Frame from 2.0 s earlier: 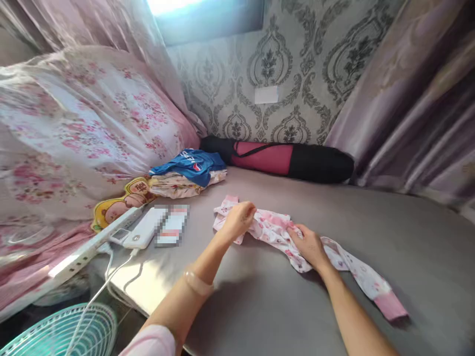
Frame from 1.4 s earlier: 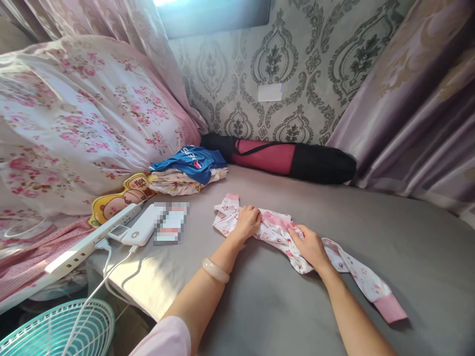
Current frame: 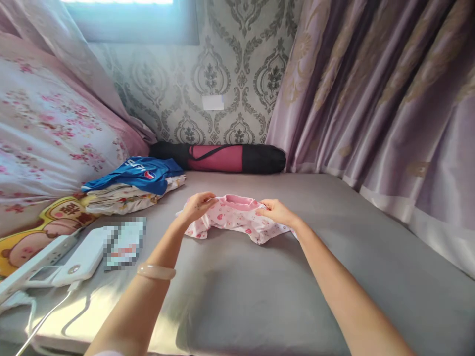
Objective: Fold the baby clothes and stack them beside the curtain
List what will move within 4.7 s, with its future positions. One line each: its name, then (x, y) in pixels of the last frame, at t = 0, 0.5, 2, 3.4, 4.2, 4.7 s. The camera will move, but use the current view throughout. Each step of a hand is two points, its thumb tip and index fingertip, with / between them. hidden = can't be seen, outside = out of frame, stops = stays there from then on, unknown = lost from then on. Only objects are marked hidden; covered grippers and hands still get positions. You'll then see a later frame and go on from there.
pink and white patterned baby shirt: (236, 216) (247, 184) (255, 172) (261, 180) (247, 225) (244, 246)
left hand: (218, 200)/(216, 204) (226, 153)/(223, 156) (229, 120)/(230, 128) (239, 136)/(237, 136) (231, 155)/(231, 161) (234, 195)/(234, 199)
right hand: (256, 212)/(253, 210) (281, 164)/(278, 162) (286, 139)/(285, 144) (297, 133)/(297, 140) (285, 157)/(286, 167) (261, 197)/(263, 200)

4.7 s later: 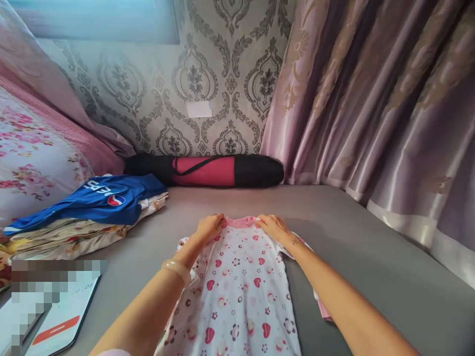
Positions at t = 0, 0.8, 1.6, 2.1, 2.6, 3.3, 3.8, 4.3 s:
pink and white patterned baby shirt: (236, 292) (236, 267) stops
left hand: (223, 220)/(224, 224) (223, 209)/(220, 209) (271, 237)/(264, 218) (271, 238)/(266, 220) (271, 238)/(267, 221) (270, 237)/(271, 226) stops
right hand: (257, 222)/(258, 224) (265, 202)/(265, 217) (285, 221)/(287, 227) (336, 241)/(334, 234) (333, 229)/(336, 229) (271, 215)/(268, 216) (270, 215)/(268, 215) (273, 217)/(271, 213)

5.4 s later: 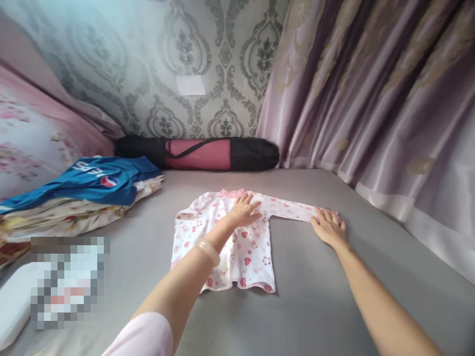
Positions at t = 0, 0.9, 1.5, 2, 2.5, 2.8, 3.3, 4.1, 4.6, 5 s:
pink and white patterned baby shirt: (229, 242) (227, 240) (227, 239) (228, 239) (226, 240) (227, 240) (233, 243) (239, 250) stops
left hand: (259, 216)/(259, 204) (184, 256)/(169, 268) (140, 238)/(148, 233) (190, 226)/(194, 227) (275, 296)/(273, 284) (270, 275)/(271, 280) (295, 277)/(297, 284) (200, 205)/(203, 204) (154, 224)/(152, 223) (150, 212)/(147, 214)
right hand: (313, 215)/(316, 208) (264, 264)/(282, 277) (269, 272)/(278, 274) (275, 237)/(285, 245) (330, 212)/(328, 213) (327, 210)/(329, 213) (338, 201)/(342, 201) (265, 204)/(259, 204) (239, 197)/(232, 199) (220, 198)/(218, 198)

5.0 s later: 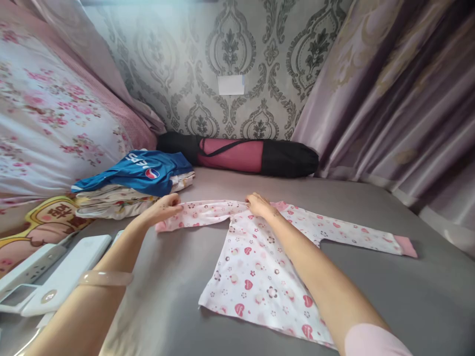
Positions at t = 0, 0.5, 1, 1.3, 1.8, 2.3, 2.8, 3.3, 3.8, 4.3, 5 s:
left hand: (183, 209)/(180, 209) (179, 204)/(174, 206) (178, 200)/(172, 201) (179, 201)/(169, 199) (217, 261)/(207, 273) (219, 275)/(205, 281) (207, 284)/(196, 294) (212, 290)/(204, 292) (212, 291)/(208, 280) (209, 299)/(206, 287) (257, 248)/(252, 229)
right hand: (249, 203)/(246, 203) (242, 201)/(239, 202) (237, 200)/(234, 200) (236, 199)/(234, 199) (237, 218)/(229, 214) (232, 220)/(231, 209) (227, 223)/(230, 208) (325, 273)/(334, 293) (340, 317)/(339, 316) (351, 329)/(328, 315) (281, 248)/(279, 231)

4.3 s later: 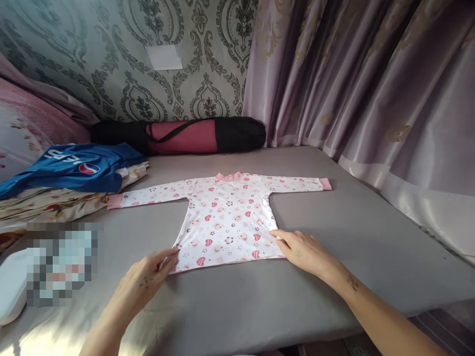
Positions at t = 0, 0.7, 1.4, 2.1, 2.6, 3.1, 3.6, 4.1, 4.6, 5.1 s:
left hand: (176, 258)/(176, 254) (219, 212)/(214, 199) (210, 232)/(212, 217) (198, 265)/(205, 238) (220, 187)/(224, 188) (223, 185)/(222, 177) (218, 197)/(214, 187) (240, 185)/(242, 182) (268, 189)/(260, 178) (270, 192)/(263, 176)
right hand: (283, 240)/(272, 240) (238, 206)/(237, 195) (275, 257)/(262, 253) (273, 276)/(255, 253) (244, 186)/(239, 185) (235, 183)/(237, 174) (244, 193)/(244, 184) (323, 176)/(325, 176) unknown

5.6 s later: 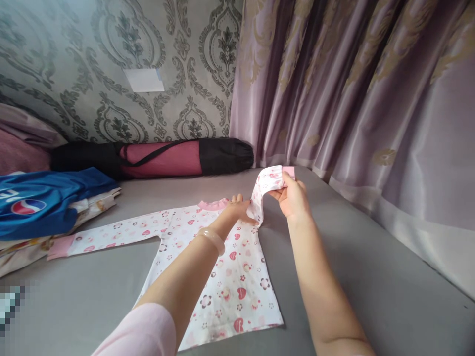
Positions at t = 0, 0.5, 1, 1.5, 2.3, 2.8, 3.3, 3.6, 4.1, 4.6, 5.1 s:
pink and white patterned baby shirt: (218, 265) (216, 264) (212, 269) (212, 267) (213, 268) (215, 267) (215, 266) (212, 265) (213, 264) (210, 267) (204, 265)
left hand: (258, 226)/(251, 202) (254, 216)/(248, 202) (187, 193)/(203, 208) (194, 208)/(192, 203) (186, 210)/(184, 206) (208, 216)/(210, 205) (208, 217)/(200, 206) (202, 219)/(196, 207) (188, 217)/(185, 207) (124, 243)/(117, 237) (123, 242)/(120, 235)
right hand: (282, 171)/(283, 174) (284, 172)/(285, 173) (245, 185)/(232, 184) (254, 199)/(247, 198) (233, 214)/(239, 201) (214, 217)/(215, 204) (228, 215)/(236, 201) (231, 215)/(237, 202) (228, 212)/(231, 200) (216, 216)/(217, 205) (173, 226)/(179, 212)

